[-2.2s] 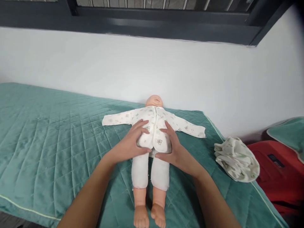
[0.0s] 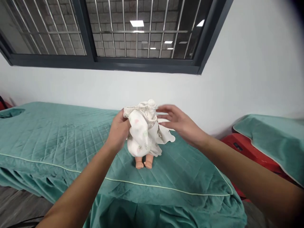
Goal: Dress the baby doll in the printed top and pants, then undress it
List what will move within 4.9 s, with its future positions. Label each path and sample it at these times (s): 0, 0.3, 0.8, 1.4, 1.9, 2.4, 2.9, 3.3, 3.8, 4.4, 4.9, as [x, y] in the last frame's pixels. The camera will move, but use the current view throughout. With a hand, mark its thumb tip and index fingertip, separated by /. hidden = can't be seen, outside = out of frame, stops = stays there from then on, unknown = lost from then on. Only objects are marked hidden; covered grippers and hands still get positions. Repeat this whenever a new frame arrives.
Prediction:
white printed baby pants: [143, 129] [141, 125] [134, 131] [128, 138] [131, 147] [133, 164] [137, 158] [140, 159] [145, 166] [145, 165] [147, 159]
left hand: [140, 116]/[140, 112] [132, 114]/[134, 101] [143, 111]/[137, 103] [137, 112]/[131, 113] [132, 123]/[136, 120] [138, 146]/[142, 143] [137, 146]/[142, 146] [143, 143]/[145, 142] [150, 154]/[151, 155] [150, 155]/[151, 154] [152, 143]/[153, 141]
right hand: [161, 124]/[157, 112] [148, 106]/[147, 104] [144, 89]/[138, 81] [132, 116]/[136, 116] [134, 130]/[135, 131] [140, 131]/[137, 133] [141, 137]/[137, 139] [144, 149]/[140, 147] [151, 157]/[148, 158] [153, 158]/[152, 156] [160, 149]/[159, 147]

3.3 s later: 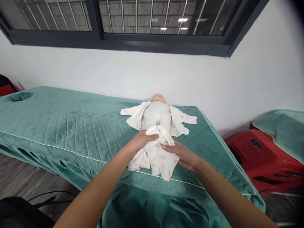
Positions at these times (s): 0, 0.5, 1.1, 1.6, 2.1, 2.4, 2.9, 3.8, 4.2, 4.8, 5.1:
white printed baby pants: [156, 153] [160, 160] [159, 158] [162, 152] [162, 140] [161, 137] [158, 138] [155, 135] stops
left hand: [161, 136]/[161, 135] [167, 148]/[167, 149] [167, 149]/[167, 148] [172, 137]/[170, 135] [172, 124]/[169, 125] [173, 118]/[170, 120] [165, 120]/[164, 119] [157, 125]/[159, 121] [155, 121]/[154, 120] [153, 116]/[154, 117] [153, 119]/[156, 119]
right hand: [162, 143]/[156, 140] [167, 151]/[162, 152] [168, 152]/[166, 149] [177, 144]/[174, 141] [175, 131]/[174, 126] [175, 125]/[173, 121] [171, 127]/[172, 124] [162, 116]/[163, 118] [157, 125]/[156, 122] [155, 127]/[152, 117] [160, 123]/[157, 118]

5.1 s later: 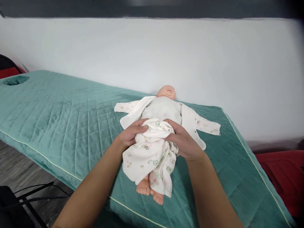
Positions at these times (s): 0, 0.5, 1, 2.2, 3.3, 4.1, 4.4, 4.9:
white printed baby pants: [151, 153] [153, 155] [151, 154] [151, 164] [150, 183] [153, 181] [151, 175] [149, 164]
baby doll: [162, 111] [162, 111] [162, 111] [160, 117] [160, 121] [162, 122] stops
left hand: [150, 127]/[157, 125] [154, 138]/[160, 126] [151, 123]/[156, 122] [145, 149]/[150, 141] [133, 196]/[129, 190] [142, 192]/[143, 165] [133, 169]/[136, 159] [131, 149]/[133, 143]
right hand: [161, 135]/[157, 126] [162, 129]/[161, 124] [154, 136]/[151, 127] [149, 144]/[152, 140] [154, 156]/[150, 155] [156, 154]/[151, 158] [158, 154]/[152, 157] [156, 147]/[153, 150]

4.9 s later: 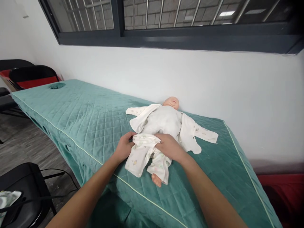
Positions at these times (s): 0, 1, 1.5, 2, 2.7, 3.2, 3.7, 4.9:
white printed baby pants: [149, 155] [155, 152] [153, 149] [153, 145] [156, 148] stops
baby doll: [163, 123] [164, 117] stops
left hand: [137, 142]/[139, 138] [142, 135]/[141, 135] [153, 124]/[155, 123] [154, 119]/[151, 123] [152, 121]/[149, 125] [147, 128]/[150, 127] [145, 129]/[147, 126] [152, 127]/[153, 125]
right hand: [156, 143]/[153, 145] [170, 131]/[166, 132] [168, 136]/[167, 132] [175, 130]/[173, 129] [177, 131]/[178, 132] [176, 138]/[177, 137] [174, 137]/[177, 135] [175, 133]/[174, 128]

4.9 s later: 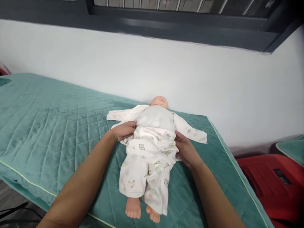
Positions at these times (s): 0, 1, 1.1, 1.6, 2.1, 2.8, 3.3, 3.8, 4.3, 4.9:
left hand: [140, 136]/[141, 133] [136, 124]/[140, 124] [139, 126]/[143, 126] [148, 133]/[143, 132] [143, 118]/[138, 121] [138, 131]/[139, 126] [140, 126]/[139, 126] [140, 124]/[139, 124] [141, 118]/[139, 120] [140, 128]/[140, 127]
right hand: [169, 140]/[166, 134] [171, 137]/[172, 134] [168, 139]/[170, 136] [165, 137]/[170, 138] [168, 125]/[170, 127] [171, 135]/[171, 133] [171, 135]/[171, 135] [170, 133]/[173, 134] [170, 132]/[172, 131] [170, 139]/[170, 134]

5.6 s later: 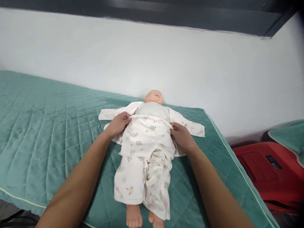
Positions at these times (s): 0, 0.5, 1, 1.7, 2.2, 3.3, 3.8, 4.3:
left hand: [132, 119]/[130, 121] [133, 128]/[135, 125] [136, 121]/[135, 124] unknown
right hand: [169, 131]/[168, 130] [169, 127]/[168, 123] [169, 129]/[163, 127] [168, 128]/[163, 124] [168, 128]/[170, 125] [168, 131]/[165, 132] [168, 131]/[166, 130] [169, 128]/[164, 127]

